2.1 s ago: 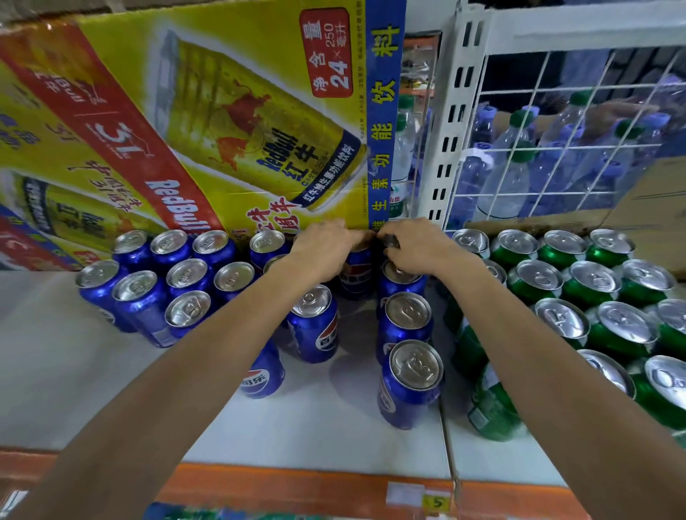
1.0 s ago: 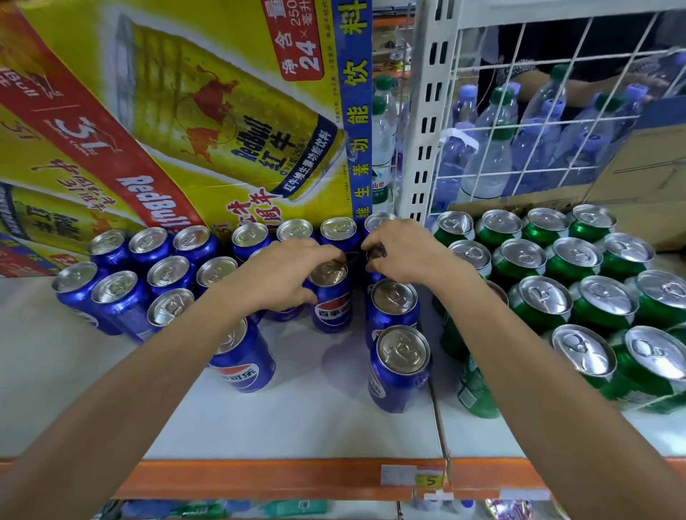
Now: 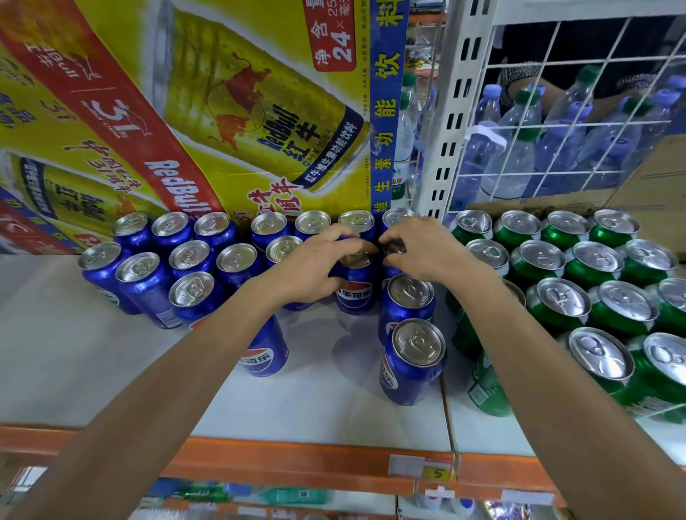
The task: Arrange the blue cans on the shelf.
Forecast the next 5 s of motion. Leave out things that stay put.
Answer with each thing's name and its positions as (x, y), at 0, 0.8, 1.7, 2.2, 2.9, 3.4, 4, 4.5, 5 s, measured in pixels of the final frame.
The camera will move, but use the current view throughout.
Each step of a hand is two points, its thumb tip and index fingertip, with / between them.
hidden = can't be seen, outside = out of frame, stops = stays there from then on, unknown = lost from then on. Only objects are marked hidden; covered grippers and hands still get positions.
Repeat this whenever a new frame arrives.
blue Pepsi can: (355, 280) (347, 263) stops
blue Pepsi can: (260, 345) (281, 340) (352, 317) (335, 312) stops
blue Pepsi can: (198, 299) (198, 299) (198, 299) (197, 314) (310, 378) (351, 371) (355, 366) stops
blue Pepsi can: (288, 268) (288, 268) (288, 268) (288, 268) (288, 268) (288, 268) (294, 275) (298, 300) (272, 331)
left hand: (343, 280)/(375, 244) (289, 346)/(307, 288) (368, 323)/(371, 257) (219, 317)/(200, 268) (339, 398)/(328, 331) (347, 409)/(328, 363) (302, 278)/(300, 240) (297, 303)/(312, 254) (315, 242)/(311, 214)
right hand: (381, 256)/(376, 236) (376, 296)/(363, 264) (391, 299)/(379, 268) (307, 312)/(300, 274) (354, 337)/(327, 303) (346, 363)/(334, 350) (343, 272)/(345, 256) (330, 234)/(337, 214) (334, 232)/(343, 218)

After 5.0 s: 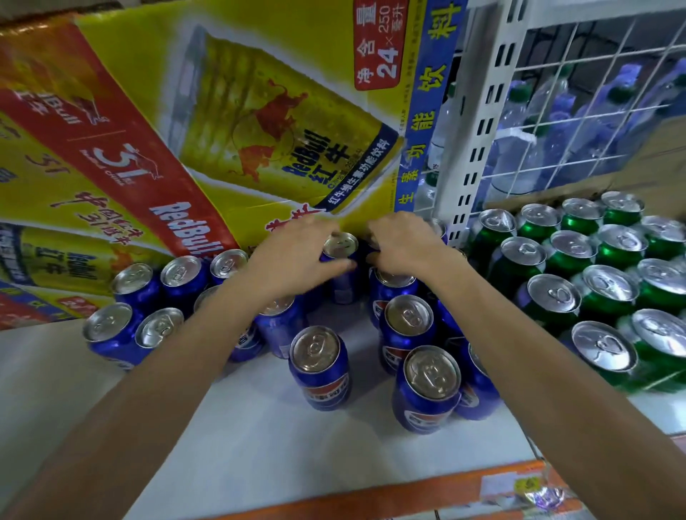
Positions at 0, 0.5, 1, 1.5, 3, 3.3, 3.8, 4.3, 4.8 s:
blue Pepsi can: (320, 368) (320, 368) (320, 368) (320, 368) (334, 358) (337, 352) (350, 319) (345, 316) (319, 319)
left hand: (356, 266)/(340, 236) (333, 277)/(344, 245) (347, 287)/(333, 249) (337, 271)/(355, 227) (344, 359)/(341, 295) (333, 369)/(322, 307) (344, 323)/(330, 283) (334, 310)/(326, 270) (245, 330)/(246, 307)
right hand: (365, 252)/(370, 236) (366, 250)/(371, 237) (366, 248)/(366, 234) (392, 238)/(370, 238) (354, 328)/(334, 289) (329, 358)/(328, 311) (339, 316)/(349, 282) (336, 306)/(348, 273) (246, 304)/(279, 287)

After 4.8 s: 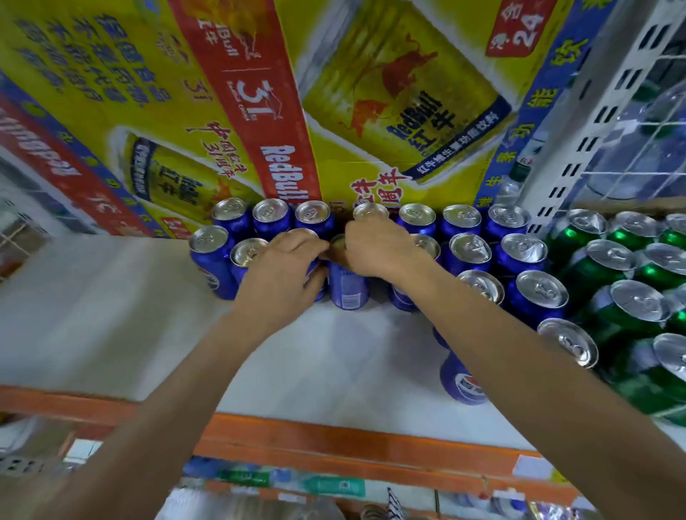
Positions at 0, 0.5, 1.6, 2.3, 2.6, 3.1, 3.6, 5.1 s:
blue Pepsi can: (347, 273) (349, 298) (416, 312) (410, 301) stops
blue Pepsi can: (371, 213) (371, 213) (371, 213) (353, 262) (393, 348) (420, 362) stops
blue Pepsi can: (314, 220) (314, 220) (314, 220) (314, 220) (314, 220) (314, 220) (314, 220) (364, 238)
left hand: (322, 270)/(324, 251) (352, 332)/(337, 280) (393, 352)/(395, 305) (352, 339)/(328, 282) (386, 391)/(377, 334) (413, 400)/(400, 350) (298, 265)/(295, 246) (366, 247)/(358, 212)
right hand: (324, 249)/(352, 242) (345, 298)/(335, 268) (393, 256)/(391, 232) (346, 260)/(330, 220) (383, 356)/(351, 312) (412, 370)/(379, 328) (342, 237)/(327, 210) (368, 236)/(364, 210)

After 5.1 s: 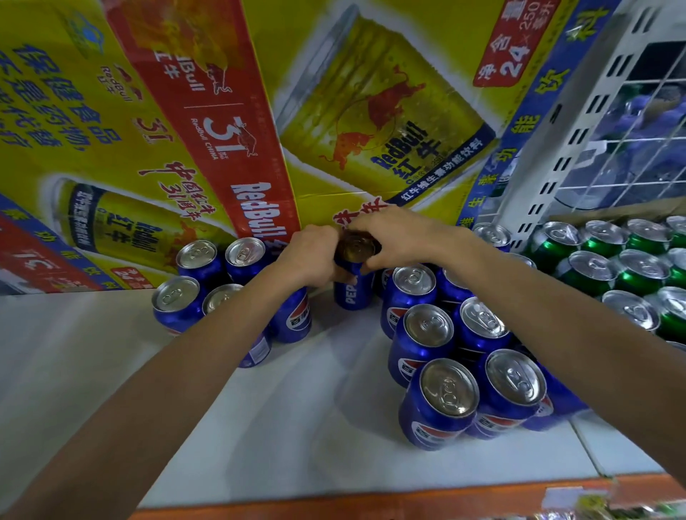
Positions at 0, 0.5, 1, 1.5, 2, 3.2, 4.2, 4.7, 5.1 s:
blue Pepsi can: (354, 271) (354, 278) (353, 270) (357, 271) (353, 274) (353, 253) stops
blue Pepsi can: (290, 314) (290, 314) (290, 314) (290, 314) (287, 310) (351, 317) (351, 297) stops
blue Pepsi can: (236, 319) (236, 319) (236, 319) (236, 319) (236, 319) (236, 319) (236, 319) (234, 330) (291, 362)
left hand: (357, 281)/(343, 243) (355, 282)/(338, 254) (361, 275)/(335, 237) (363, 276)/(340, 245) (303, 311)/(291, 266) (346, 342)/(334, 297) (312, 299)/(312, 274) (215, 349)/(203, 333) (315, 395)/(287, 336)
right hand: (360, 269)/(351, 241) (352, 266)/(353, 249) (367, 252)/(361, 238) (371, 246)/(367, 251) (350, 269)/(339, 230) (344, 315)/(327, 274) (320, 302)/(314, 263) (214, 337)/(237, 294) (296, 366)/(263, 332)

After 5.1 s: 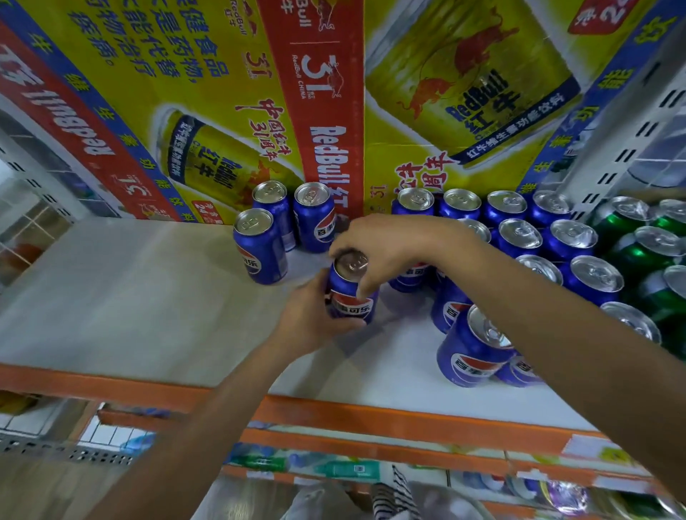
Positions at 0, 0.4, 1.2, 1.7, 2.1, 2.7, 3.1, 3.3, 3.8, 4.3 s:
blue Pepsi can: (352, 287) (415, 292) (416, 281) stops
blue Pepsi can: (260, 246) (260, 246) (261, 242) (350, 319) (416, 341) (422, 342) stops
blue Pepsi can: (316, 217) (316, 217) (316, 217) (316, 217) (316, 217) (316, 217) (316, 217) (321, 215) (372, 218) (371, 220)
left hand: (364, 325)/(343, 273) (397, 327)/(392, 281) (290, 262)/(229, 232) (375, 359)/(342, 300) (409, 380)/(395, 319) (423, 380)/(394, 323) (364, 283)/(363, 258) (326, 203)/(306, 175) (374, 224)/(373, 192) (363, 241)/(357, 214)
right hand: (356, 291)/(327, 261) (419, 286)/(383, 252) (308, 264)/(296, 239) (342, 326)/(322, 278) (424, 338)/(381, 314) (441, 331)/(386, 324) (395, 239)/(381, 215) (385, 211)/(390, 189) (406, 204)/(401, 186) (407, 205)/(402, 188)

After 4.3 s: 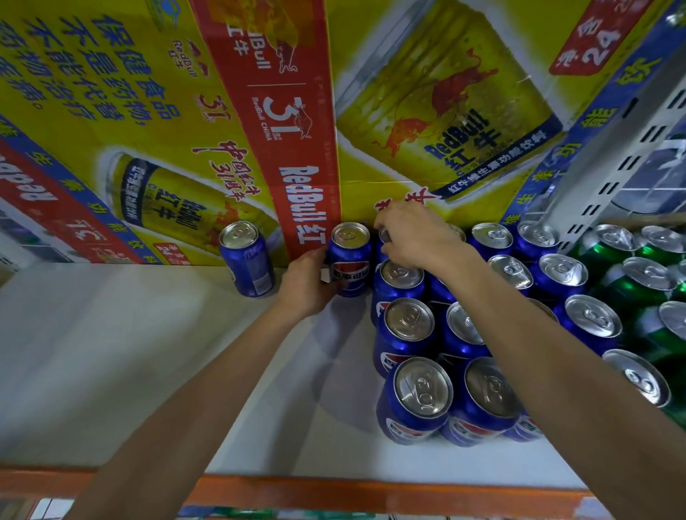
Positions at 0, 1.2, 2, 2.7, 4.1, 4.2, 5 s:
blue Pepsi can: (481, 401) (481, 401) (481, 401) (481, 401) (481, 401) (481, 401) (481, 415)
blue Pepsi can: (349, 258) (348, 238) stops
blue Pepsi can: (248, 258) (326, 298) (345, 296) stops
left hand: (342, 280)/(334, 251) (329, 334)/(315, 286) (359, 329)/(324, 291) (353, 237)/(350, 232) (455, 447)/(488, 366) (473, 453)/(453, 354) (425, 447)/(397, 381)
right hand: (387, 242)/(380, 223) (309, 298)/(309, 257) (352, 276)/(338, 235) (537, 260)/(549, 237) (579, 426)/(599, 331) (580, 437)/(613, 339) (476, 421)/(473, 350)

